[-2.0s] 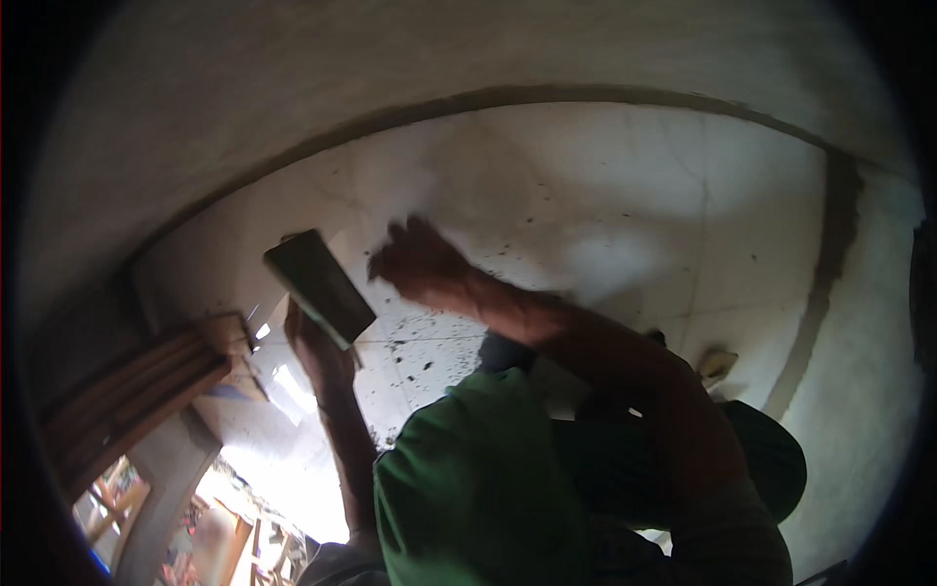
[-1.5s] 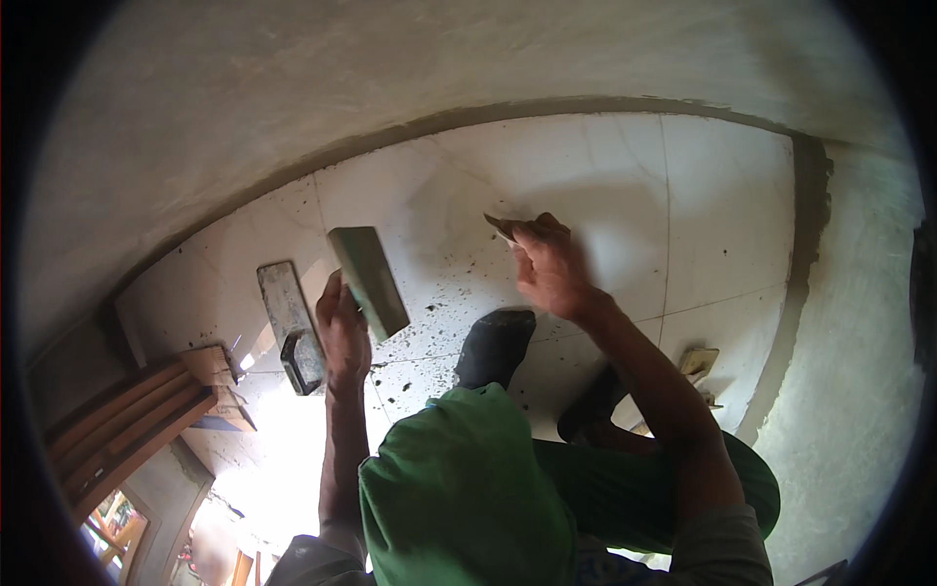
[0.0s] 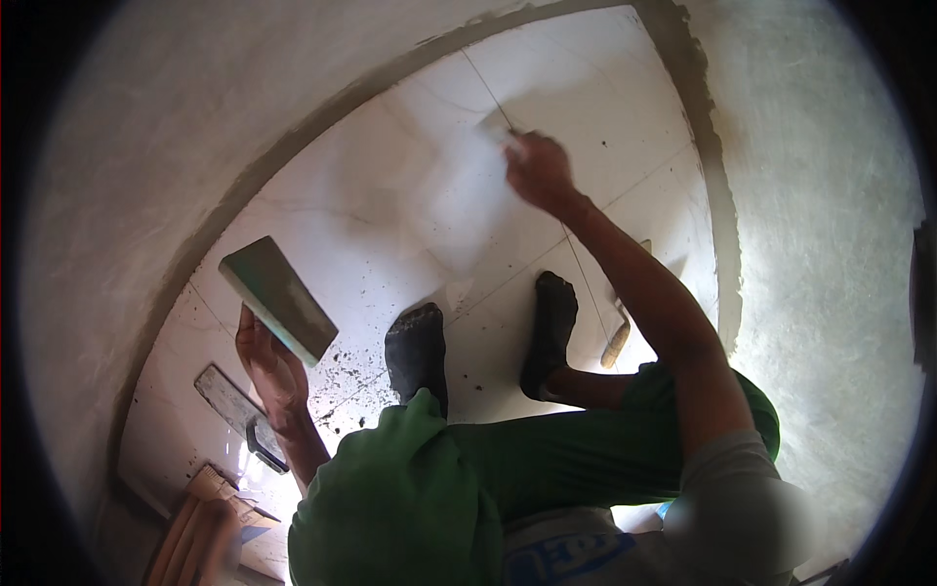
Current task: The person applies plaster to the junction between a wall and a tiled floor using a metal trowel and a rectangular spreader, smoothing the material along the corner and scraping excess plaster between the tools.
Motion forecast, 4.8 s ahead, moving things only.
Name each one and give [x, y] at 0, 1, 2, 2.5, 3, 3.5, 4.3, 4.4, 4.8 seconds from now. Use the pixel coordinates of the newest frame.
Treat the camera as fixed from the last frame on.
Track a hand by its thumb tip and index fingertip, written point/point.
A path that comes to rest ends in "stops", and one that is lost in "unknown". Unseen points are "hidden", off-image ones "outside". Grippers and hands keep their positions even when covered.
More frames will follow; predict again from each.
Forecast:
green rectangular plastering float: [278, 299] [327, 280] [422, 207] [377, 237] [297, 245] [325, 240] [307, 252] stops
flat metal spreader blade: [504, 136] [484, 200] [454, 229] [511, 202] [483, 245] [491, 230] [332, 250] [303, 280] [228, 298]
left hand: [262, 311]/[266, 283] [298, 285]/[313, 258] [382, 233]/[399, 208] [375, 254]/[373, 229] [316, 269]/[308, 234] [320, 265]/[311, 244] [366, 302]/[377, 272] [315, 304]/[338, 283] [223, 301]/[232, 295]
right hand: [513, 152]/[504, 133] [514, 231]/[498, 222] [492, 273]/[493, 220] [522, 212]/[505, 220] [494, 247]/[482, 250] [506, 235]/[497, 235] [348, 253]/[360, 262] [338, 281]/[360, 293] [449, 196]/[471, 205]

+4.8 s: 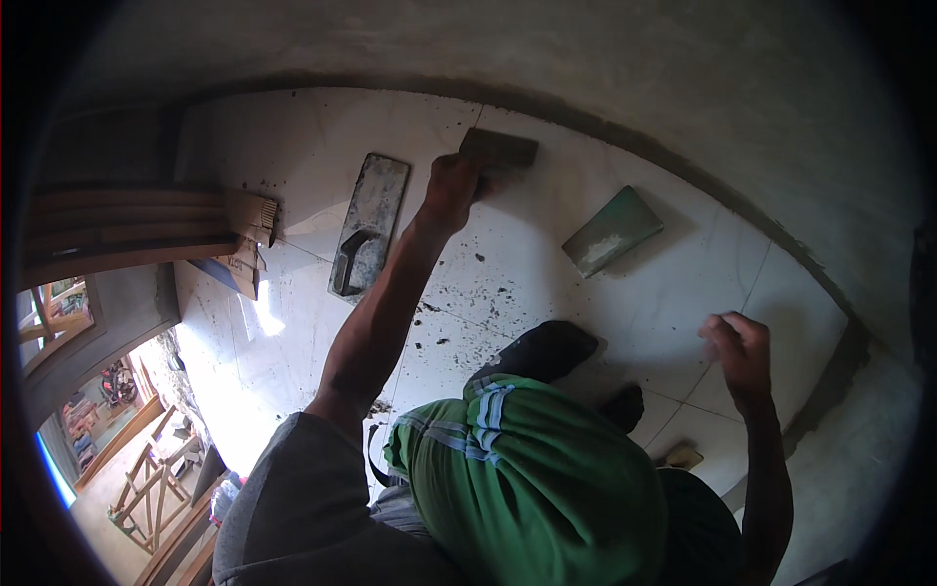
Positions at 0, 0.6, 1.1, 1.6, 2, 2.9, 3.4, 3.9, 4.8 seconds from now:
flat metal spreader blade: [498, 154] [534, 152] [566, 162] [584, 157] [395, 149] [426, 111] [286, 106] [334, 104] [391, 94]
left hand: [492, 151]/[501, 157] [521, 144]/[530, 153] [559, 158]/[563, 165] [574, 158]/[576, 168] [383, 145]/[390, 149] [422, 118]/[411, 108] [306, 101]/[301, 113] [348, 106]/[347, 112] [389, 113]/[389, 115]
right hand: [712, 321]/[706, 336] [718, 347]/[707, 355] [722, 355]/[708, 364] [719, 361]/[708, 371] [723, 358]/[712, 366] [712, 351]/[700, 359] [722, 352]/[712, 363] [731, 346]/[721, 357] [734, 347]/[721, 354]

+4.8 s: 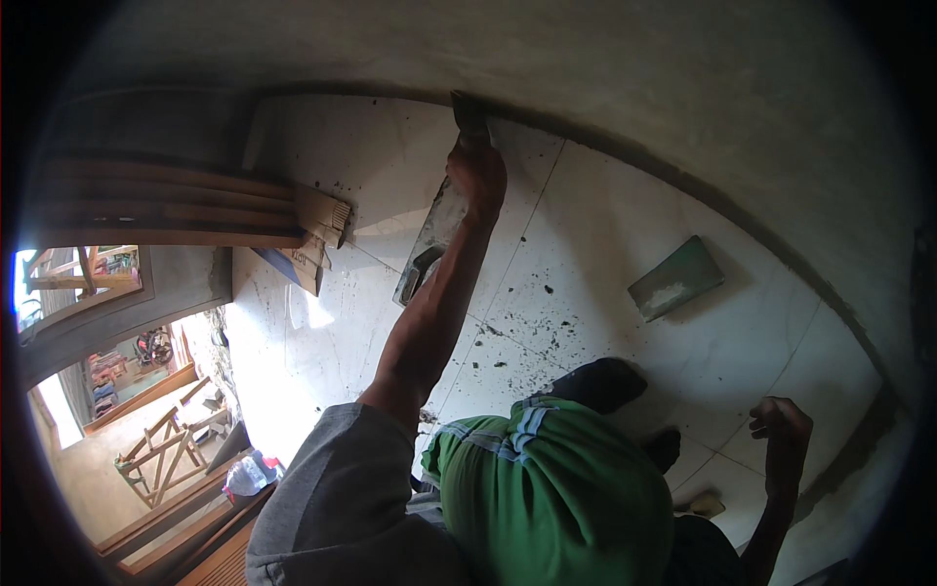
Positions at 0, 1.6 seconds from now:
flat metal spreader blade: [470, 117] [462, 135]
left hand: [467, 136]/[467, 137] [460, 128]/[451, 123]

